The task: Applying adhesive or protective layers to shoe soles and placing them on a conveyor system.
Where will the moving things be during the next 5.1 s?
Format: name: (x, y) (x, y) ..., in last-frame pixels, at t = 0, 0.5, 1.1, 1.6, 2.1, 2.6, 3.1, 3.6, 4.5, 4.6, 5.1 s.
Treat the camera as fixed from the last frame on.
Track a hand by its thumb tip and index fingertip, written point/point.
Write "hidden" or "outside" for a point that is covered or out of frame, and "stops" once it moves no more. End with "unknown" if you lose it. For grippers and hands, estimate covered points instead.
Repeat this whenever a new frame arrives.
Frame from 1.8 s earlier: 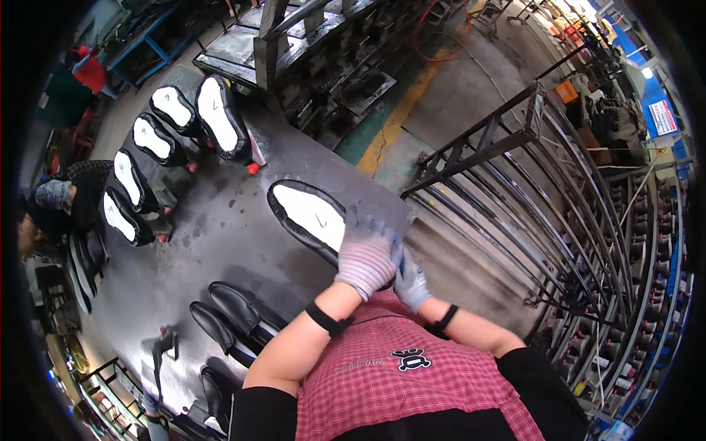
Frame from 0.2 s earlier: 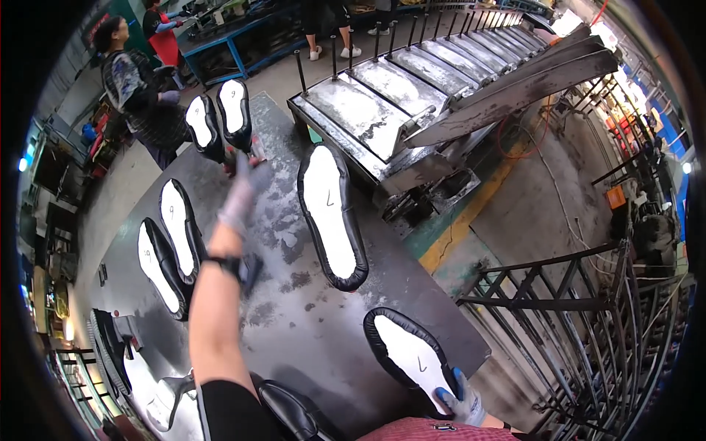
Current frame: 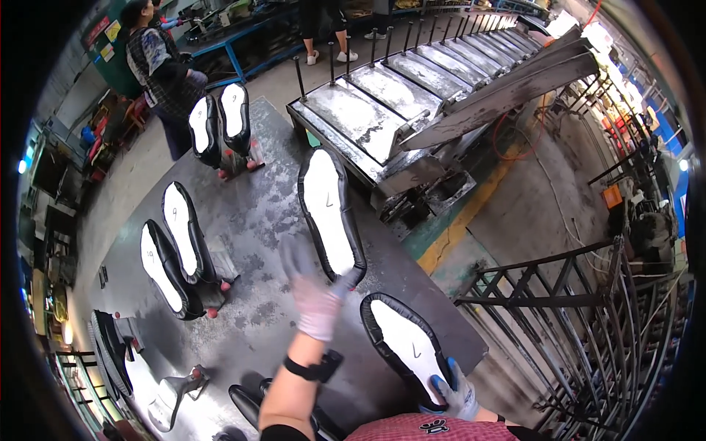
black shoe with white insole marked 7: (407, 347) (407, 346) (326, 170) (312, 147) (318, 152) stops
black shoe with white insole marked 7: (330, 215) (297, 145) (284, 131) stops
black shoe with white insole marked 6: (165, 268) (165, 268) (159, 269) (145, 202) (146, 195) (148, 193) (151, 184) (149, 202) stops
black shoe with white insole marked 6: (185, 232) (185, 232) (184, 232) (171, 189) (169, 178) (172, 178) (190, 146) (170, 177) stops
silver metal shoe last: (171, 397) (171, 397) (171, 397) (171, 397) (171, 397) (171, 397) (171, 397) (166, 408) (390, 336) (406, 339) (404, 338)
black leather loafer: (300, 408) (300, 408) (300, 408) (300, 408) (300, 408) (300, 408) (300, 408) (300, 408) (300, 408) (300, 408) (348, 390)
left hand: (347, 268)/(305, 230) (315, 182)/(291, 167) (216, 295)/(172, 285) (179, 218)/(161, 212) (184, 207)/(175, 208) (175, 223)/(163, 200) (190, 232)/(168, 209) (220, 440)/outside outside outside (343, 438)/(343, 426)
right hand: (427, 391)/(432, 378) (423, 398)/(432, 375) (303, 222)/(338, 182) (292, 188)/(329, 154) (238, 213)/(239, 167) (174, 200)/(163, 172) (205, 196)/(189, 179) (188, 402)/(161, 400) (419, 386)/(420, 347) (430, 392)/(437, 354) (435, 397)/(435, 373)

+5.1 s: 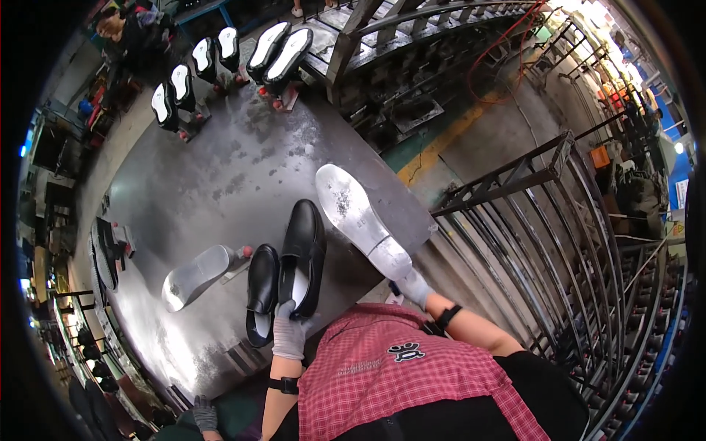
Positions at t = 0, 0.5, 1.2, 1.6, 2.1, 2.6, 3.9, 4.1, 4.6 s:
silver metal shoe last: (360, 220) (353, 219) (357, 237) hidden hidden hidden hidden hidden hidden
silver metal shoe last: (199, 276) (199, 276) (199, 276) (199, 276) (199, 276) (218, 241) (347, 225) (348, 220) (362, 197)
black leather loafer: (301, 258) (283, 205) (328, 201) (340, 216) (349, 215) (242, 124) (198, 122) stops
black leather loafer: (261, 294) (261, 294) (261, 294) (261, 294) (261, 294) (261, 294) (261, 294) (266, 253) (272, 177)
left hand: (290, 305)/(294, 297) (267, 245)/(254, 238) (357, 193)/(359, 196) (411, 247)/(399, 240) (207, 303)/(190, 312) (205, 253)/(227, 239) (280, 308)/(261, 289) (266, 293)/(255, 281) (290, 208)/(256, 177)
right hand: (390, 284)/(391, 260) (383, 270)/(389, 251) (377, 247)/(381, 240) (414, 261)/(408, 259) (381, 279)/(393, 241) (261, 184)/(266, 155) (382, 276)/(386, 257) (382, 271)/(387, 266) (321, 206)/(325, 195)

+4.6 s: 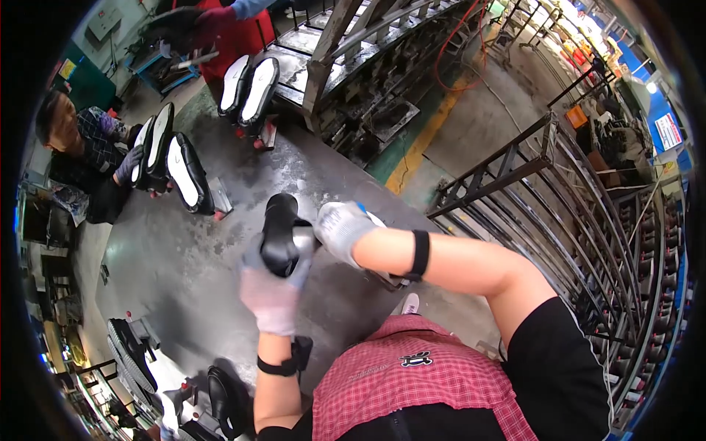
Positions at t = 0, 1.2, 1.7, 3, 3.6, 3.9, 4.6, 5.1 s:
black leather loafer: (280, 234) (378, 246) (318, 213) hidden hidden hidden hidden hidden
silver metal shoe last: (174, 410) (174, 410) (169, 357) hidden hidden hidden (375, 259) (375, 259)
black leather loafer: hidden hidden hidden hidden hidden hidden (517, 320) (337, 275)
black leather loafer: hidden hidden hidden hidden hidden hidden (514, 324) (335, 323)
black leather loafer: hidden hidden hidden hidden hidden hidden (501, 330) (297, 349)
black leather loafer: hidden hidden hidden hidden hidden hidden (477, 326) (275, 379)
left hand: (302, 255)/(259, 231) (352, 287)/(341, 268) (172, 376)/(171, 357) (409, 270)/(411, 268) (557, 323)/(567, 315) (572, 315)/(585, 304) (506, 358)/(490, 350) (338, 377)/(317, 375)
right hand: (330, 243)/(331, 231) (438, 262)/(432, 245) (363, 262)/(350, 229) (450, 320)/(460, 293) (567, 334)/(575, 328) (577, 328)/(583, 320) (508, 355)/(507, 343) (374, 351)/(363, 324)

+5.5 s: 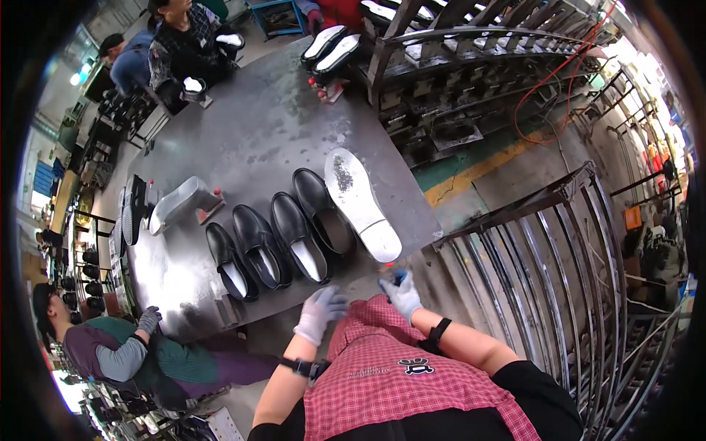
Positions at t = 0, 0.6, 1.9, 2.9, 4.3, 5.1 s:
silver metal shoe last: (361, 204) (370, 201) (327, 160) hidden hidden hidden
black leather loafer: (322, 209) (331, 201) (342, 168) (338, 173) (242, 44) (242, 44)
black leather loafer: (299, 237) (299, 237) (299, 237) (299, 237) (308, 240) (162, 224)
silver metal shoe last: (180, 204) (180, 204) (180, 204) (172, 213) (371, 196) (396, 202)
left hand: (328, 287)/(337, 289) (334, 237)/(344, 237) (354, 152)/(363, 150) (173, 212)/(186, 211) (333, 280)/(334, 298) (179, 242)/(169, 247)
right hand: (376, 281)/(392, 271) (392, 269)/(392, 259) (364, 219)/(374, 211) (374, 251)/(388, 212) (380, 264)/(409, 222) (403, 256)/(419, 245)

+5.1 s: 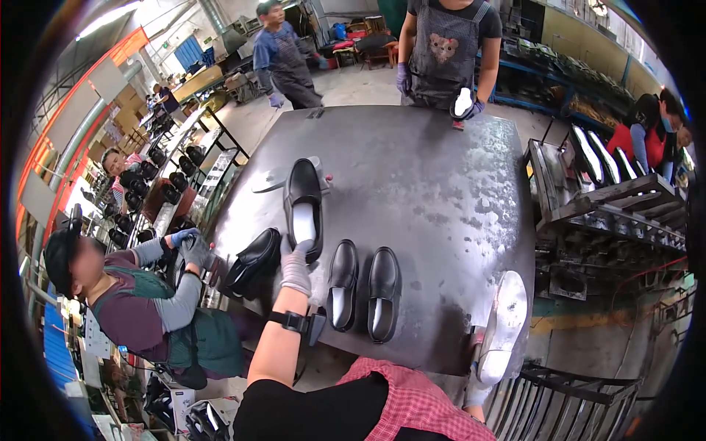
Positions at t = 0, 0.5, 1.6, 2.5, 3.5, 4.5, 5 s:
black leather loafer: (303, 209) (452, 239) (499, 308) (511, 202) (450, 111) (450, 111) hidden
black leather loafer: (383, 293) (383, 293) (383, 293) (383, 293) (383, 293) (384, 291) (460, 268)
silver metal shoe last: (502, 326) (513, 251) hidden hidden hidden hidden hidden
silver metal shoe last: (276, 181) (276, 181) (276, 181) (296, 178) (439, 239) (483, 328) (492, 322)
left hand: (312, 241)/(294, 232) (422, 242)/(411, 233) (505, 372)/(504, 358) (302, 185)/(309, 193) (453, 271)/(458, 271) (368, 326)/(376, 337) (422, 284)/(415, 276)
right hand: (474, 367)/(490, 366) (478, 306)/(489, 298) (483, 377)/(488, 373) (493, 251)/(520, 224) (454, 288)/(459, 257) (457, 376)/(470, 370) (470, 375)/(485, 368)

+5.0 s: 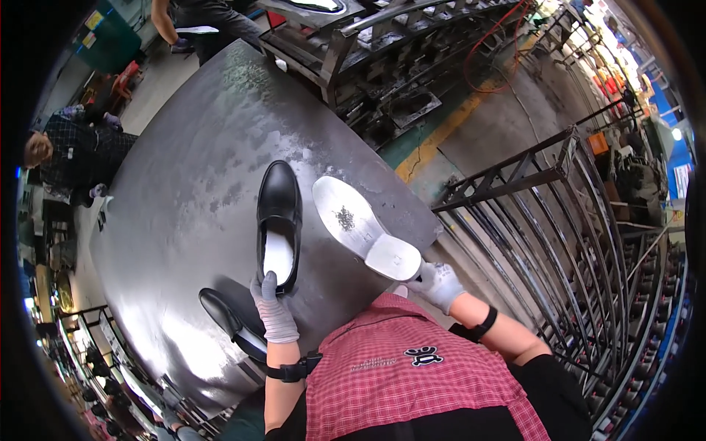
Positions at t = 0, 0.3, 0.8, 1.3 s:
black leather loafer: (279, 226) (271, 198) (338, 211) (353, 218)
silver metal shoe last: (364, 227) (304, 195) (373, 229) hidden
left hand: (268, 275)/(264, 266) (271, 238)/(239, 229) (378, 206)/(374, 207) (423, 249)/(414, 233)
right hand: (401, 282)/(408, 260) (337, 232)/(342, 216) (392, 259)/(399, 245) (416, 246)/(401, 239)

